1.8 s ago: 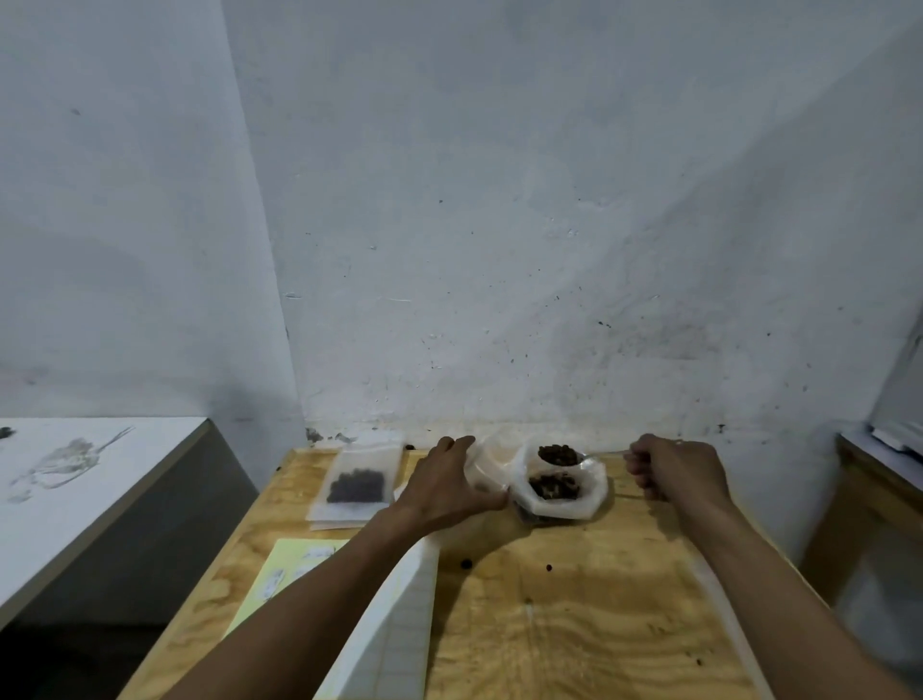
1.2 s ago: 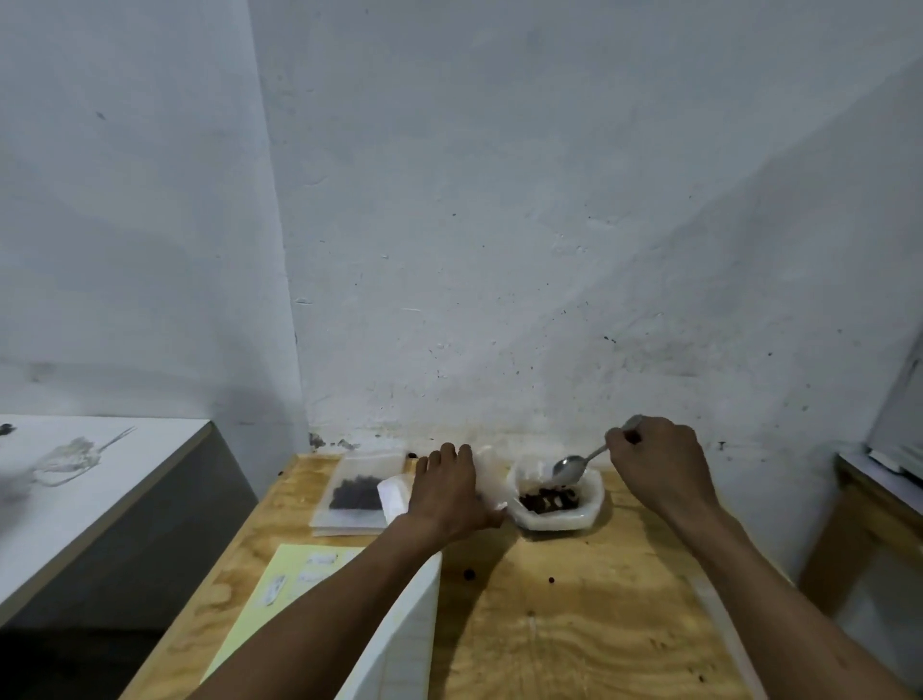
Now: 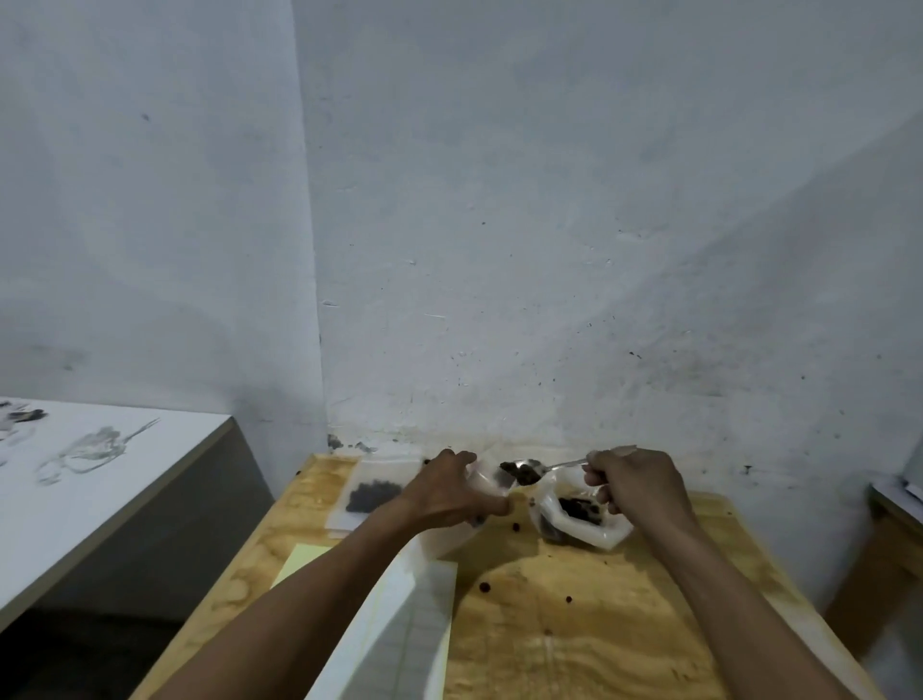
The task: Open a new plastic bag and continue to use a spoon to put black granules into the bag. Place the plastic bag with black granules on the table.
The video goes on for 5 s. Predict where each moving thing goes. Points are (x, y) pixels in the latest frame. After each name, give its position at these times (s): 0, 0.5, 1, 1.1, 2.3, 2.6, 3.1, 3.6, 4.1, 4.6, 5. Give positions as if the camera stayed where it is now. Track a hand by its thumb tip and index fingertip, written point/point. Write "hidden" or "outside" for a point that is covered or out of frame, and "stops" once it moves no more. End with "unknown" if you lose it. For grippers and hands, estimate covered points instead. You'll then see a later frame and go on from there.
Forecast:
metal spoon: (562, 465) (613, 464) (633, 521) (637, 532) stops
small translucent zip bag: (469, 505) (455, 516) (507, 499) (528, 495) (544, 536) (539, 547) (525, 508) (481, 486) (380, 469) (368, 479) (384, 493)
left hand: (509, 507)/(482, 486) (502, 488)/(461, 450) (548, 444)/(505, 429) (560, 435)/(518, 429) (540, 449)/(542, 461) (533, 450)/(534, 472) (506, 419)/(506, 441) (463, 491)/(452, 493) (374, 468)/(345, 475) (360, 480)/(344, 491) (404, 445)/(390, 433)
right hand: (595, 458)/(587, 477) (643, 458)/(632, 477) (566, 493)/(603, 454) (530, 505)/(545, 481) (549, 460)/(549, 470) (541, 462)/(540, 479) (561, 440)/(596, 480) (485, 492)/(491, 486) (393, 468)/(419, 469) (376, 478)/(392, 496) (461, 442)/(484, 441)

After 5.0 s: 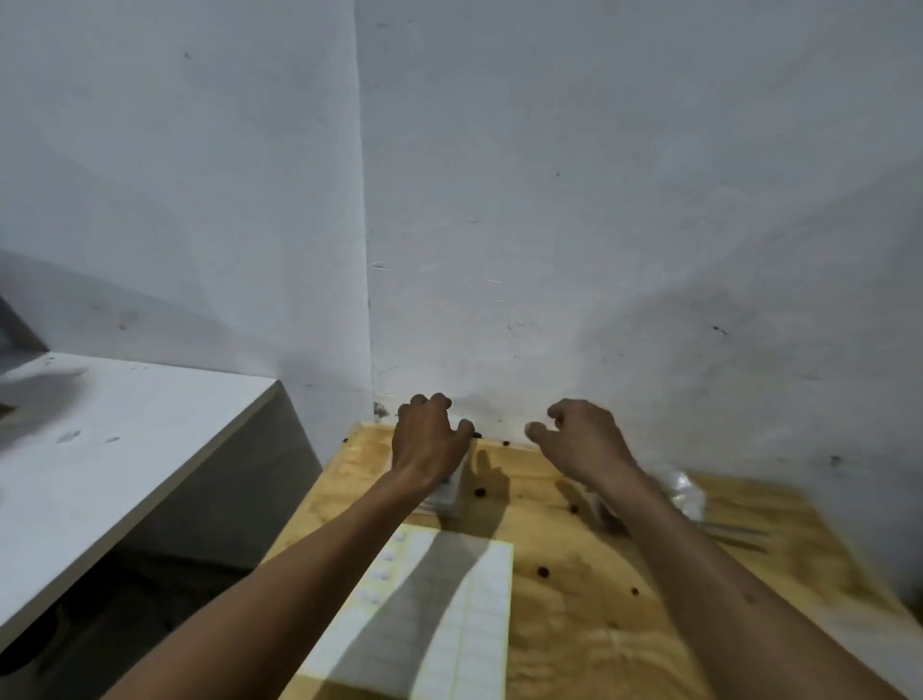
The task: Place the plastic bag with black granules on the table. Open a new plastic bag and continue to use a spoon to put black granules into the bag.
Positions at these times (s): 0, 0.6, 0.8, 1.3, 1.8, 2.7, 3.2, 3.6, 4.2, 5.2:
metal spoon: (712, 525) (712, 525) (712, 525) (712, 525) (712, 525) (712, 525) (712, 525) (712, 525) (712, 525) (718, 506)
small translucent zip bag: hidden outside outside (911, 614) (765, 453) (687, 494) (668, 506) (677, 513) (571, 505) (602, 516)
left hand: (463, 421)/(447, 406) outside/(810, 619) outside/(816, 621) (839, 560)/(839, 559) (762, 470)/(738, 436) (653, 412)/(637, 456) (677, 551)/(690, 454) (707, 570)/(690, 450) (646, 477)/(591, 459) (657, 461)/(624, 472)
right hand: (529, 422)/(551, 420) outside outside outside (794, 421)/(791, 452) (707, 457)/(708, 486) (720, 512)/(747, 521) (712, 505)/(723, 529) (754, 504)/(779, 586) (759, 479)/(771, 523)

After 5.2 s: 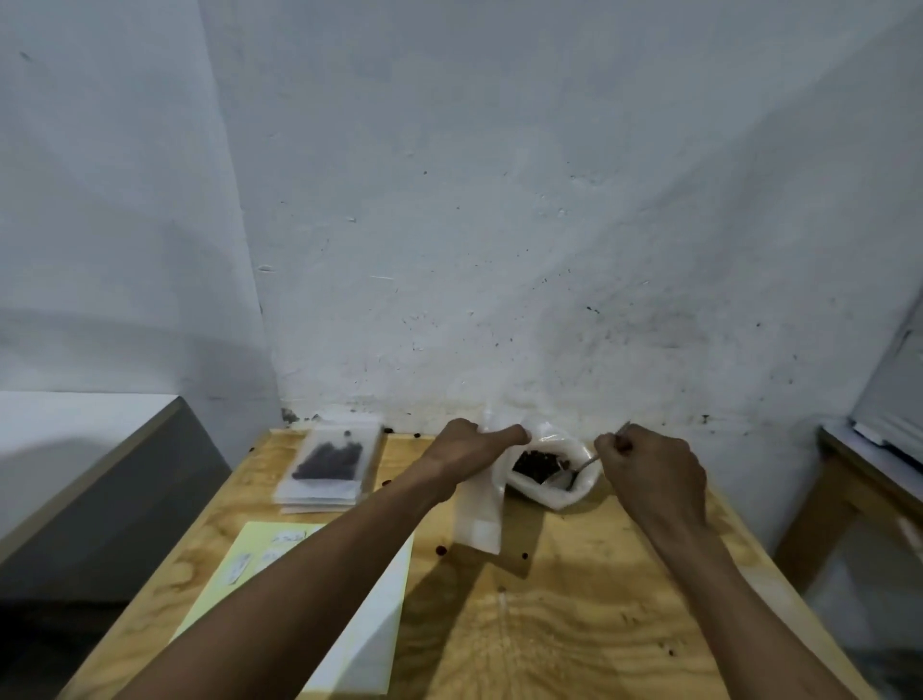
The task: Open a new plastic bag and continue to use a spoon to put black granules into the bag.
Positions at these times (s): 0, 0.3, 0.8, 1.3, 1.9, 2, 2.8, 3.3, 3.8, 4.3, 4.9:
metal spoon: (586, 465) (600, 487) (596, 462) (578, 420) (601, 482) (594, 471) (604, 458) (598, 474) (558, 415) (592, 463) (582, 494)
small translucent zip bag: (485, 488) (503, 488) (462, 502) (464, 503) (496, 492) (477, 489) (491, 481) (478, 479) (453, 498) (476, 482) (506, 462)
rolled-down plastic bag of black granules: (549, 469) (566, 486) (549, 493) stops
left hand: (528, 430)/(505, 446) (557, 444)/(533, 456) (523, 485)/(500, 457) (524, 482)/(503, 453) (553, 461)/(525, 461) (542, 462)/(508, 450) (544, 449)/(526, 454) (538, 449)/(511, 446) (521, 478)/(492, 453) (531, 433)/(496, 432) (559, 401)/(526, 412)
right hand: (613, 436)/(623, 472) (635, 465)/(636, 507) (639, 465)/(621, 480) (621, 402)/(604, 429) (639, 478)/(615, 501) (643, 470)/(620, 489) (636, 433)/(639, 473) (649, 471)/(626, 489) (598, 391)/(586, 421) (604, 459)/(599, 478) (513, 502)/(521, 468)

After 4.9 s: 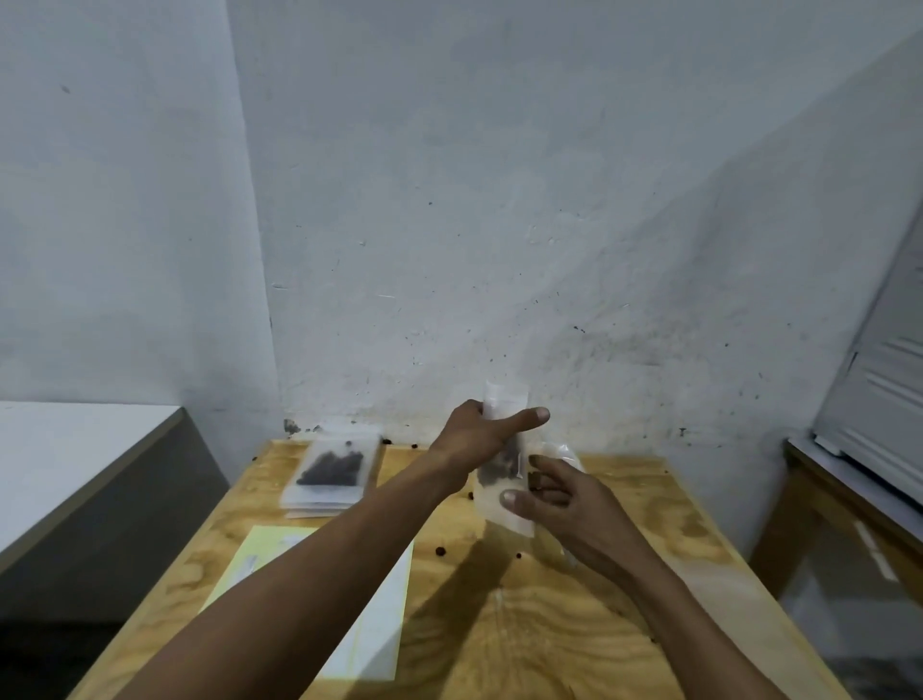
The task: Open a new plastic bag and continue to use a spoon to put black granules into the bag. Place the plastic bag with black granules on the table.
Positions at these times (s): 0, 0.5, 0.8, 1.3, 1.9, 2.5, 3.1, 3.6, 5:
metal spoon: (567, 497) (558, 521) stops
small translucent zip bag: (503, 462) (490, 474) (481, 502) (463, 489) (451, 439) (352, 422) (306, 454) (342, 460) (342, 460)
small translucent zip bag: (736, 613) (736, 613) (736, 613) (736, 613) (736, 613) hidden hidden hidden (646, 459)
left hand: (550, 407)/(519, 419) (481, 408)/(481, 414) (489, 423)/(493, 428) (458, 419)/(459, 423) (438, 386)/(435, 400) (351, 435)/(342, 440) (317, 463)/(302, 476) (358, 415)/(348, 404) (585, 416)/(598, 419)
right hand: (510, 498)/(516, 469) (520, 456)/(526, 441) (503, 424)/(506, 425) (495, 427)/(497, 440) (474, 453)/(470, 446) (381, 431)/(405, 416) (333, 461)/(352, 482) (418, 421)/(433, 421) (631, 387)/(641, 434)

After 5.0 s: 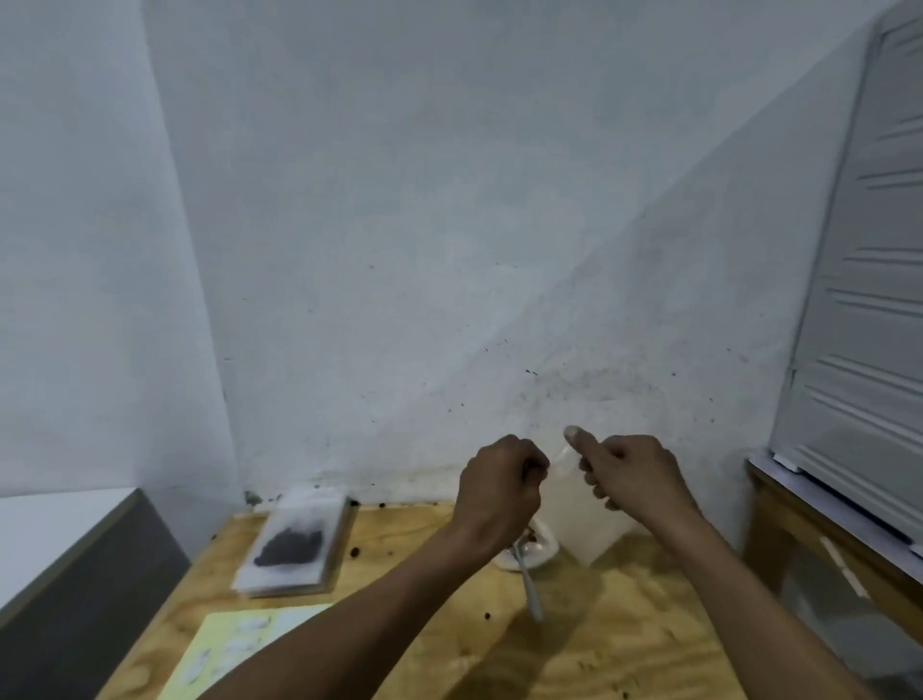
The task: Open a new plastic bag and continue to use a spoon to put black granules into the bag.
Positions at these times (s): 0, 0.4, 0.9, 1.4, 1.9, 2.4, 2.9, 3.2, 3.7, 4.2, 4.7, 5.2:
metal spoon: (525, 577) (525, 577) (525, 577) (525, 577) (525, 577) (522, 564) (529, 495) (521, 501) (536, 522) (543, 516) (539, 546) (542, 510)
small translucent zip bag: (577, 508) (484, 461) (459, 440) (435, 444) (430, 489) (448, 521) (447, 503) (451, 506) (455, 510) (468, 549) (480, 507) (427, 540)
rolled-down plastic bag of black granules: (529, 547) (529, 547) (529, 547) (529, 547) (529, 547) (529, 547) (529, 547) (529, 547) (509, 524) (517, 516) (512, 517) (488, 509)
left hand: (530, 464)/(545, 465) (483, 416)/(481, 419) (443, 396)/(451, 407) (459, 478)/(462, 398) (477, 500)/(454, 438) (491, 488)/(481, 493) (470, 465)/(467, 474) (472, 468)/(474, 477) (475, 483)/(476, 494) (509, 511)/(493, 528) (510, 480)/(501, 499) (467, 522)/(454, 503)
right hand: (569, 431)/(585, 476) (501, 410)/(504, 438) (480, 418)/(489, 442) (502, 435)/(486, 448) (498, 456)/(485, 452) (524, 604)/(528, 586) (544, 485)/(540, 503) (534, 487)/(532, 514) (576, 515)/(555, 530) (552, 539)/(562, 554) (564, 537)/(556, 561) (578, 500)/(567, 530)

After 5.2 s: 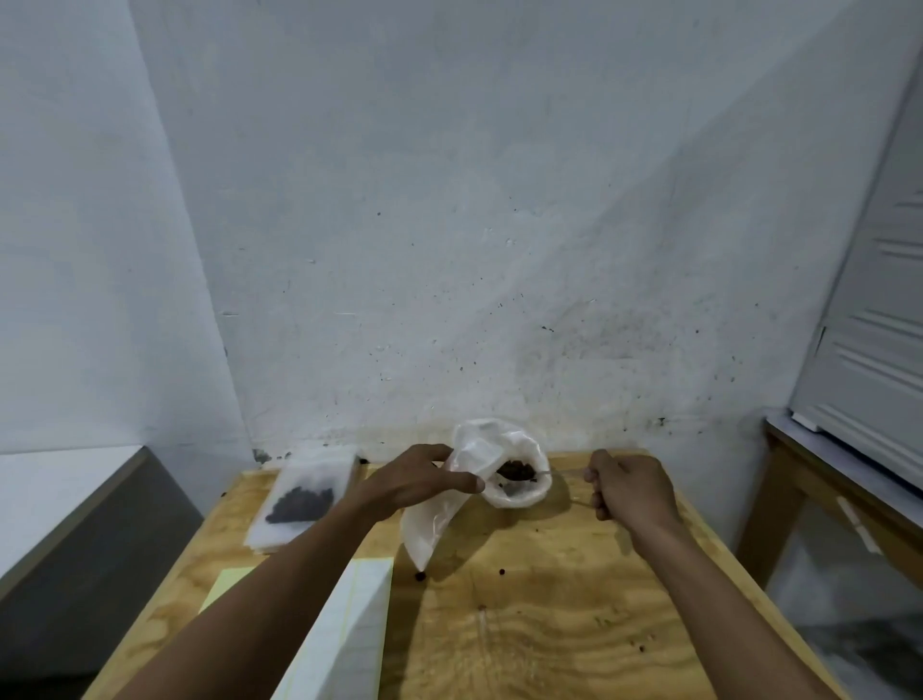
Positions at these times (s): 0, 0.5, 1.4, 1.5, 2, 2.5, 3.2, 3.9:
metal spoon: (560, 471) (532, 449) (552, 487) (552, 488) (554, 474) (543, 446) (509, 472) (529, 484)
small translucent zip bag: (447, 502) (442, 516) (513, 474) (507, 474) (455, 499) (449, 504) (456, 499) (484, 468)
rolled-down plastic bag of black granules: (508, 465) (508, 465) (541, 475) (537, 475) (491, 454) (491, 454) (491, 454) (511, 469)
left hand: (484, 483)/(469, 463) (492, 499)/(473, 463) (537, 442)/(527, 462) (530, 446)/(522, 462) (493, 471)/(476, 469) (492, 490)/(476, 450) (492, 473)/(483, 452) (505, 439)/(497, 456)
right hand: (599, 461)/(588, 491) (572, 430)/(572, 459) (577, 477)/(574, 515) (580, 481)/(579, 518) (597, 474)/(601, 499) (583, 428)/(602, 460) (519, 458)/(533, 484) (549, 466)/(558, 505)

